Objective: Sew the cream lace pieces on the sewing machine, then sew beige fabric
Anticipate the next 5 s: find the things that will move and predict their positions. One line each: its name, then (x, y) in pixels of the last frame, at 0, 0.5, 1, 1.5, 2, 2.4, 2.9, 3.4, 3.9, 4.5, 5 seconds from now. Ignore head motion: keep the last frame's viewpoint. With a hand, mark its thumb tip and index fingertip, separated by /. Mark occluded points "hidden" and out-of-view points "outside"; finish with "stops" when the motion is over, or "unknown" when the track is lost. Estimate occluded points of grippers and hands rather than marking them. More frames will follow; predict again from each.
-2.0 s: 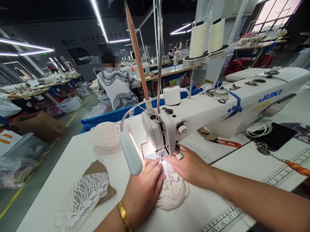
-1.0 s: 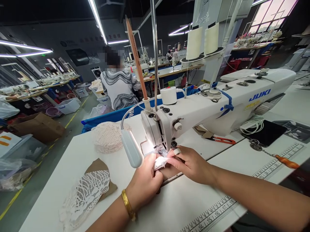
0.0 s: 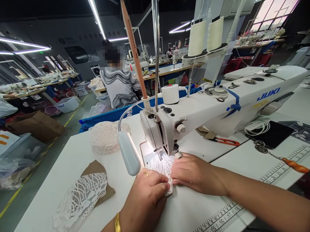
cream lace piece: (162, 169) (158, 162) (159, 163) (157, 166) (157, 165) (158, 167) (159, 163) (158, 161) (156, 159) (154, 156) (152, 155)
left hand: (166, 186)/(174, 190) (159, 174)/(167, 178) (159, 160)/(163, 167) (158, 165)/(164, 163) (156, 164)/(163, 168) (162, 165)/(160, 172) (163, 176)/(167, 180) (161, 177)/(167, 179) (158, 177)/(167, 178) (157, 170)/(164, 170) (156, 167)/(163, 166)
right hand: (172, 180)/(177, 183) (169, 166)/(171, 170) (171, 160)/(165, 165) (174, 159)/(164, 163) (174, 157)/(165, 162) (172, 159)/(164, 164) (169, 177)/(174, 178) (170, 177)/(173, 176) (169, 172)/(172, 173) (168, 166)/(169, 167) (168, 163)/(165, 161)

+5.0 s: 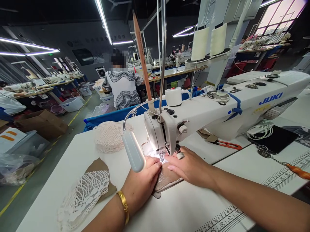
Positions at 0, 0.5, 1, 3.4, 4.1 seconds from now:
cream lace piece: (154, 155) (157, 160) (172, 177) (162, 164) (157, 159)
left hand: (157, 167)/(164, 166) (161, 170)/(155, 172) (158, 172)/(164, 174) (162, 179)/(171, 182) (158, 170)/(165, 171)
right hand: (169, 164)/(167, 161) (172, 158)/(169, 160) (179, 157)/(178, 165) (177, 172)/(171, 177) (176, 164)/(169, 167)

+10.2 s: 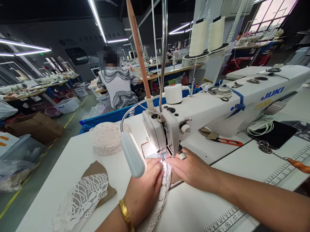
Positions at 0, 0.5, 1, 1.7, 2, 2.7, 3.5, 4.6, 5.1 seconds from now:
cream lace piece: (163, 190) (162, 188) (165, 174) (160, 164) (159, 165) (159, 164) (163, 167) (159, 161) (155, 157)
left hand: (162, 169)/(167, 165) (160, 169)/(165, 165) (171, 193)/(170, 176) (159, 167)/(163, 172) (160, 163)/(162, 170) (160, 163)/(166, 165) (161, 181)/(171, 183) (160, 177)/(169, 178) (159, 171)/(165, 172)
right hand: (176, 162)/(171, 169) (176, 161)/(174, 168) (174, 171)/(173, 176) (169, 160)/(167, 167) (169, 161)/(166, 168) unknown

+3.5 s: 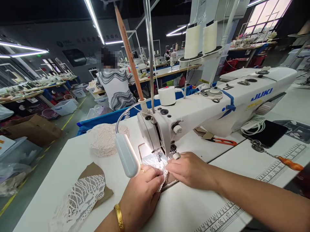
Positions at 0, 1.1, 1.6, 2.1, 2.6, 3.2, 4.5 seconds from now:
cream lace piece: (159, 168) (155, 162) (151, 158) (148, 156) (154, 175) (170, 171) (162, 164)
left hand: (157, 181)/(166, 183) (156, 177)/(165, 178) (155, 171)/(161, 172) (155, 169)/(161, 170) (153, 167)/(148, 174) (158, 176)/(165, 175) (156, 174)/(165, 174)
right hand: (174, 168)/(176, 175) (176, 170)/(174, 175) (175, 166)/(174, 171) (173, 164)/(169, 168) (167, 167)/(173, 171) (178, 161)/(175, 167) (174, 169)/(172, 175)

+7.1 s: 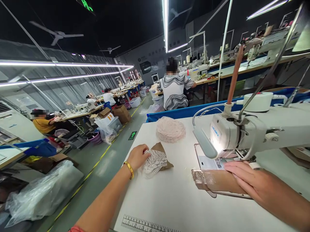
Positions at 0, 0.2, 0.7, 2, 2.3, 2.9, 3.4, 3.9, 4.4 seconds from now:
cream lace piece: (153, 162) (164, 164) (240, 201) (238, 203) (239, 201) (235, 193) (237, 192) (227, 172) (223, 162)
left hand: (150, 153)/(149, 153) (170, 165)/(169, 168) (234, 174)/(219, 173) (220, 170)/(213, 173) (223, 169)/(228, 175) (220, 168)/(225, 167) (221, 167)/(225, 169) (217, 174)/(220, 183) (216, 166)/(214, 169)
right hand: (238, 174)/(224, 170) (236, 182)/(220, 176) (232, 174)/(234, 178) (228, 170)/(228, 173) (230, 167)/(226, 166) (235, 167)/(230, 171) (237, 167)/(235, 174) (240, 187)/(242, 189) (239, 156)/(245, 168)

